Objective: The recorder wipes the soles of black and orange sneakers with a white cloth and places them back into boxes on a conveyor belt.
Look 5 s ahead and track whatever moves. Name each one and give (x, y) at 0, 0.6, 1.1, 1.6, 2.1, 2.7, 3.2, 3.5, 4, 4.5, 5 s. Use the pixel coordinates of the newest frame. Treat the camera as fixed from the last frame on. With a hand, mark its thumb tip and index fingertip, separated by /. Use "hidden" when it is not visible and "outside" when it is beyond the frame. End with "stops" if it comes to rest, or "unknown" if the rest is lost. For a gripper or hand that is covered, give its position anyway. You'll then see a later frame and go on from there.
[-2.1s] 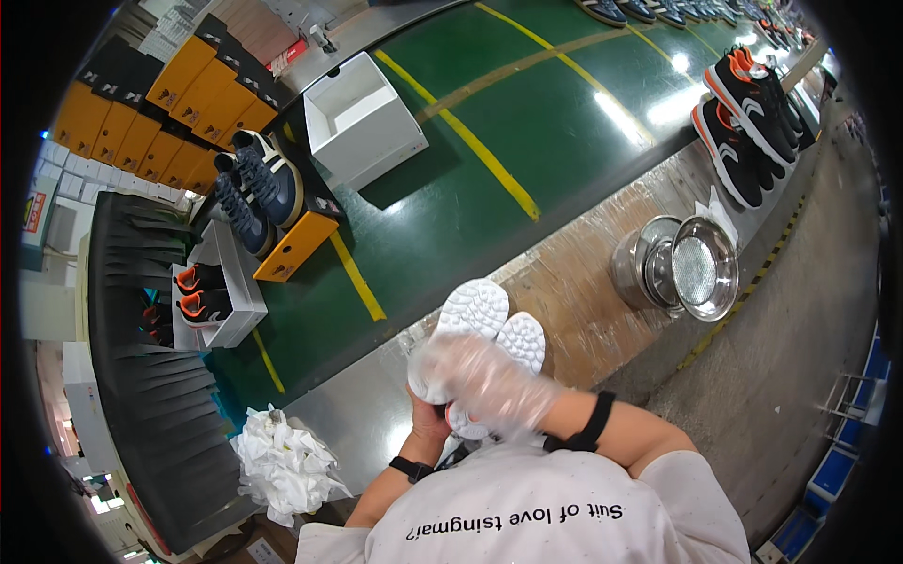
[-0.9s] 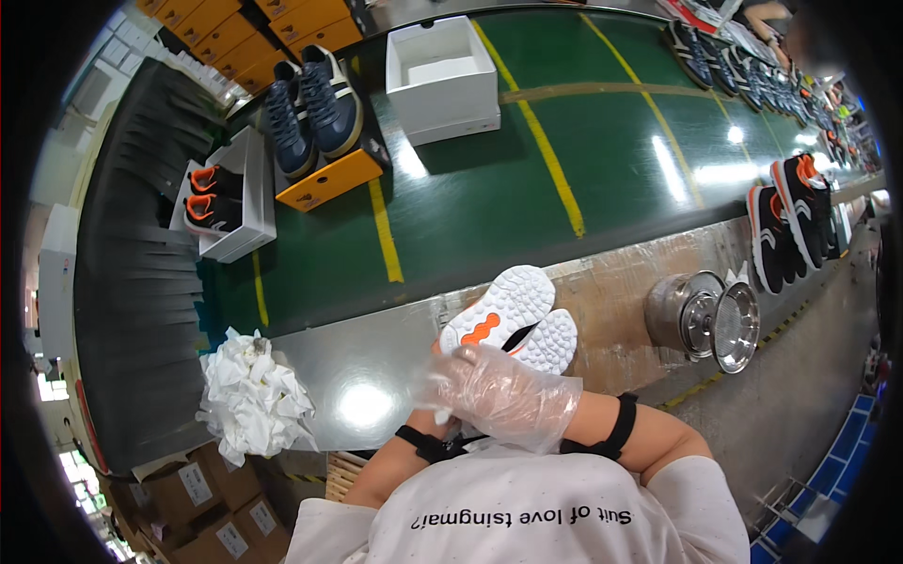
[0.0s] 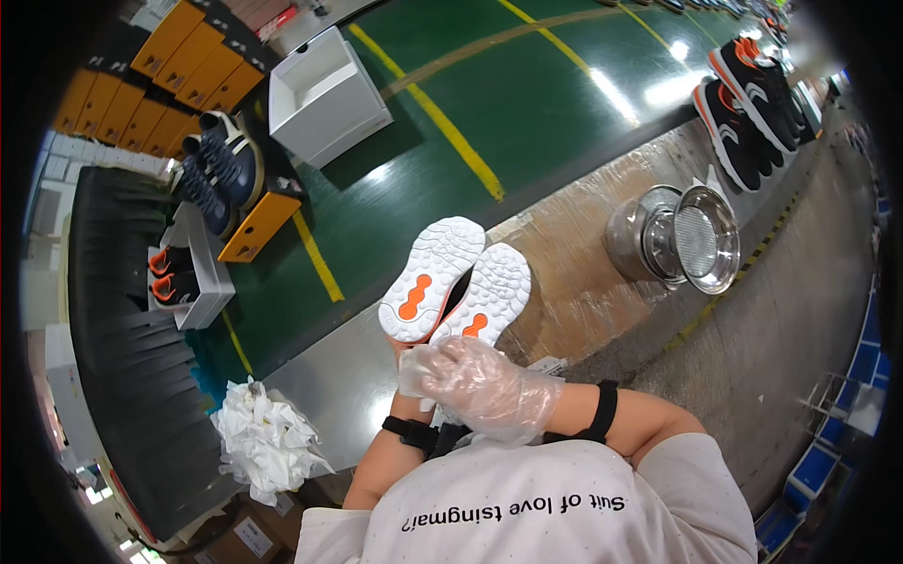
pair of black and orange sneakers: (456, 293) (468, 296) (470, 292) (473, 300) (482, 275) (441, 252) (335, 241) (224, 117) (241, 84) (268, 103) (245, 124)
white wiping cloth: (416, 374) (485, 303) (505, 240) (448, 211) (405, 317) (509, 211) (553, 253) (557, 255) (552, 256) (538, 233) (555, 248)
left hand: (392, 328)/(424, 306) (401, 311)/(437, 295) (407, 309)/(436, 295) (405, 311)/(436, 299) (400, 300)/(437, 283) (361, 275)/(391, 245) (267, 280)/(294, 243) (202, 150)/(228, 139) (277, 120)/(254, 115) (268, 131)/(262, 125) (387, 232)/(380, 211)
right hand: (449, 380)/(425, 371) (508, 312)/(492, 294) (511, 256)/(501, 251) (464, 245)/(436, 230) (457, 331)/(408, 313) (542, 218)/(524, 194) (544, 228)/(539, 210) (552, 233)/(550, 213) (547, 234)/(548, 217) (541, 230)/(534, 222) (555, 225)/(547, 214)

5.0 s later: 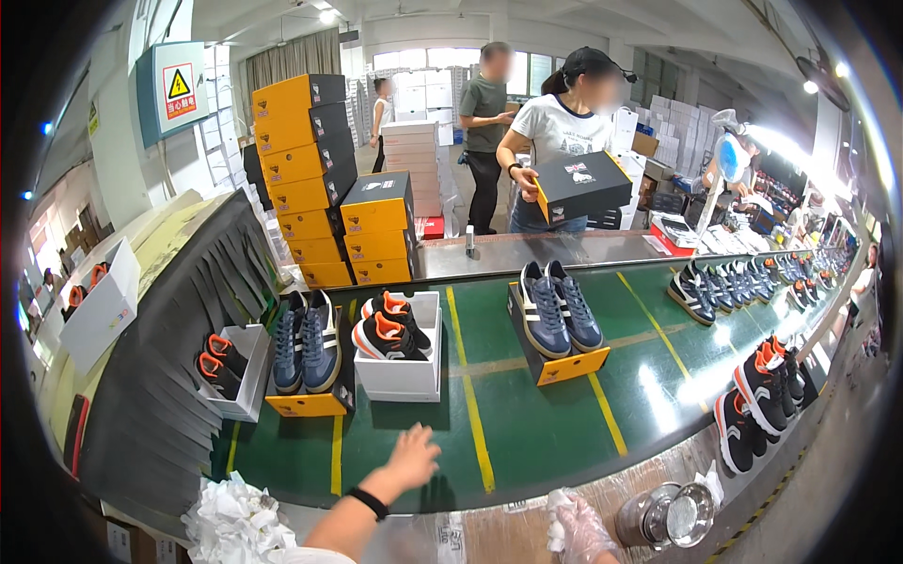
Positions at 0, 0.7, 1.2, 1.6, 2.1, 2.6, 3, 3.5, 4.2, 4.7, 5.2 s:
white wiping cloth: (559, 522) (609, 535) (723, 486) (684, 496) (687, 492) (691, 491) (686, 488) (693, 484) (698, 479) (703, 478) (706, 474)
left hand: (434, 468)/(435, 451) (466, 551)/(458, 522) (470, 547)/(458, 519) (473, 547)/(460, 520) (477, 549)/(464, 521) (483, 548)/(468, 520) (486, 543)/(473, 521) (493, 541)/(475, 516) (494, 537)/(479, 513) (496, 538)/(481, 514) (505, 536)/(488, 512)
right hand: (565, 507)/(561, 497) (624, 520)/(614, 519) (722, 498)/(729, 481) (682, 509)/(701, 480) (685, 505)/(703, 479) (689, 504)/(707, 476) (690, 497)/(706, 474) (694, 497)/(708, 472) (698, 494)/(713, 467) (703, 492)/(717, 466) (707, 489)/(721, 462)

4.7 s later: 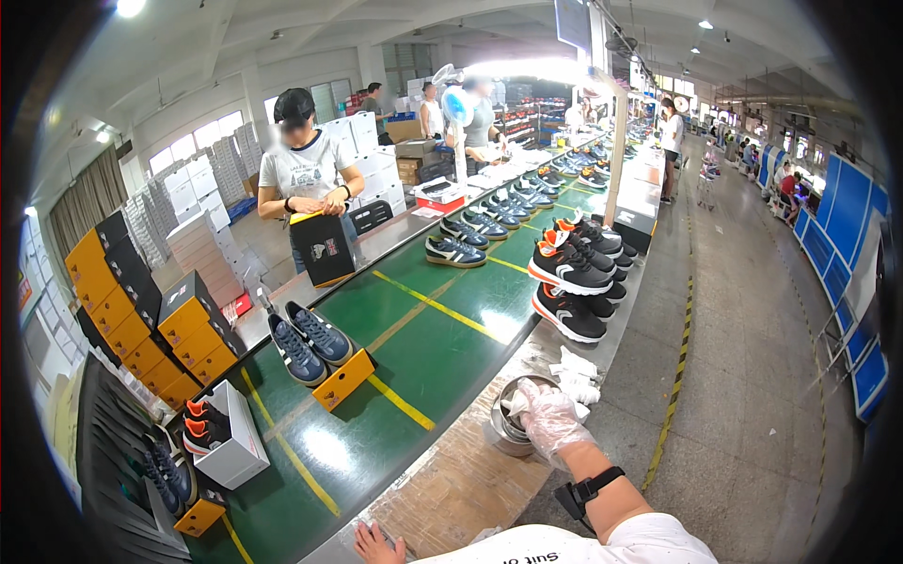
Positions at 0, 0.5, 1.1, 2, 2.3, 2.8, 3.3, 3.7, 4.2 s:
white wiping cloth: (518, 403) (519, 398) (522, 392) (528, 385) (527, 381) (531, 379) (532, 376) (534, 372) (537, 369)
left hand: (401, 536)/(375, 524) (404, 532)/(377, 520) (407, 531)/(379, 518) (411, 527)/(383, 514) (413, 526)/(384, 513) (416, 524)/(387, 511) (416, 521)/(389, 510) (419, 517)/(392, 506) (424, 518)/(394, 505)
right hand: (527, 414)/(527, 386) (531, 409)/(530, 380) (533, 405)/(532, 375) (539, 396)/(537, 367) (539, 394)/(538, 364) (541, 391)/(541, 361) (543, 387)/(542, 358) (545, 383)/(543, 354) (548, 378)/(547, 352)

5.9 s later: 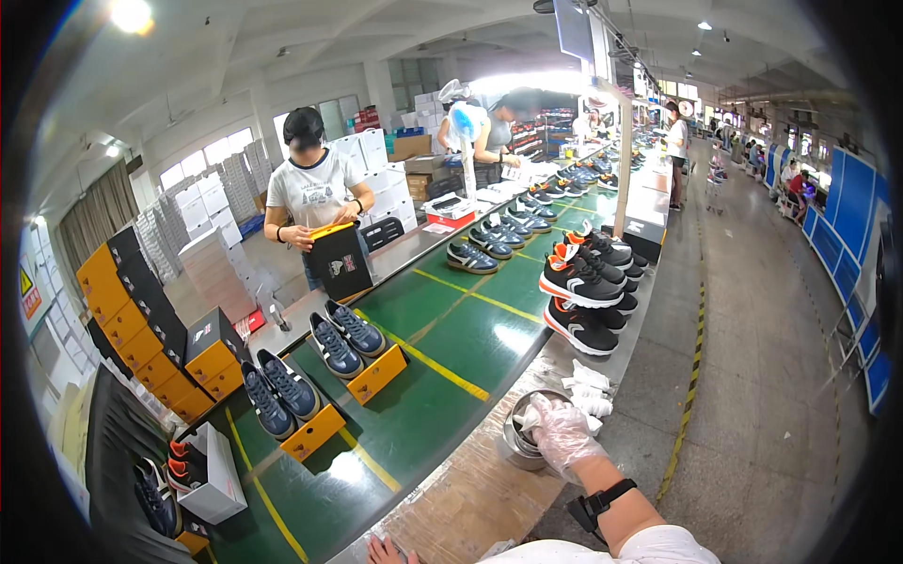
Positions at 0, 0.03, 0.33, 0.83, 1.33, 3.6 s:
white wiping cloth: (528, 417) (528, 417) (532, 412) (532, 411) (534, 406) (540, 393)
right hand: (539, 429)/(539, 400) (539, 428)/(540, 399) (541, 424)/(542, 395) (543, 420)/(542, 392) (545, 416)/(544, 389) (551, 404)/(549, 377)

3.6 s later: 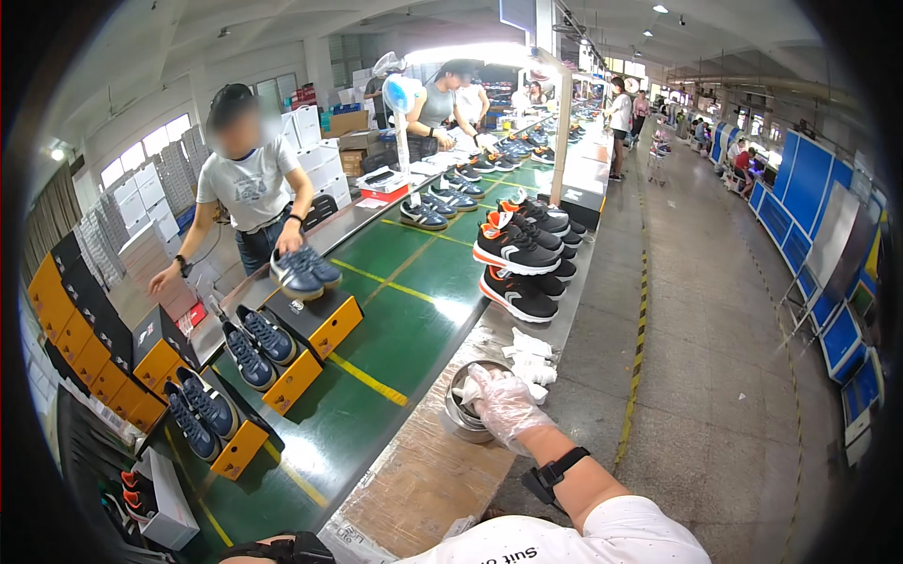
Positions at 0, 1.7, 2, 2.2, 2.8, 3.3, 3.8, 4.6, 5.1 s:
white wiping cloth: (470, 389) (474, 377) (475, 375) (475, 374) (478, 368) (483, 363) (484, 359) (492, 352) (496, 348)
right hand: (483, 400)/(478, 371) (484, 387)/(481, 359) (487, 385)/(483, 356) (487, 383)/(483, 355) (492, 378)/(489, 349) (495, 372)/(492, 347) (494, 370)/(490, 341) (503, 360)/(499, 336) (507, 355)/(503, 331)

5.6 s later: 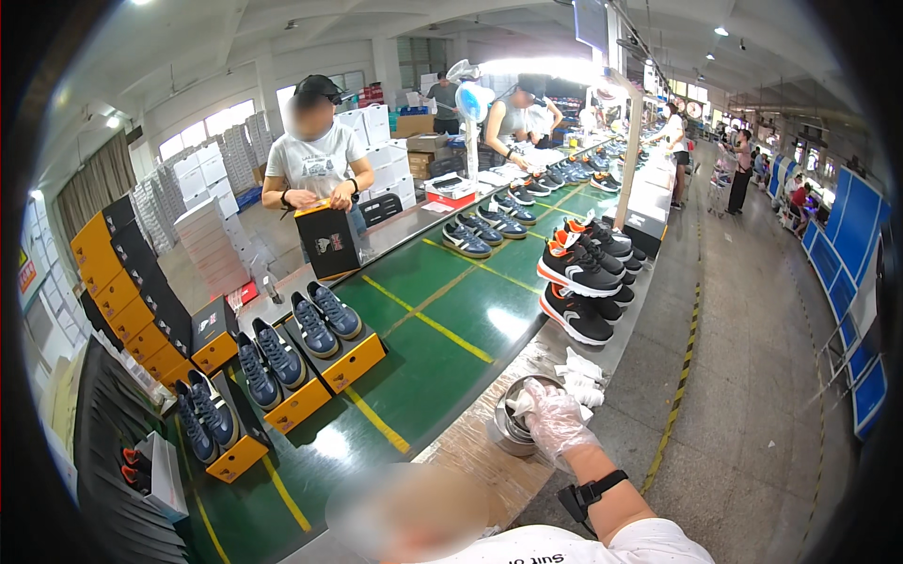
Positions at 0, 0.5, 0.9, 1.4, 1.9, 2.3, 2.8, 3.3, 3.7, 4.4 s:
white wiping cloth: (522, 403) (525, 399) (529, 395) (531, 391) (534, 388) (540, 383) (543, 379) (547, 375) (546, 373) (558, 362)
left hand: (441, 532)/(436, 542) (445, 529)/(439, 539) (447, 527)/(441, 538) (451, 524)/(445, 535) (454, 521)/(448, 533) (458, 518)/(453, 529) (465, 515)/(459, 527) (465, 512)/(460, 524) (467, 509)/(461, 521) (483, 495)/(478, 508)
right hand: (533, 414)/(533, 384) (535, 411)/(536, 381) (538, 406)/(538, 378) (541, 401)/(541, 374) (544, 398)/(544, 371) (550, 393)/(550, 365) (553, 389)/(552, 362) (554, 384)/(555, 357) (557, 384)/(557, 356) (564, 369)/(563, 346)

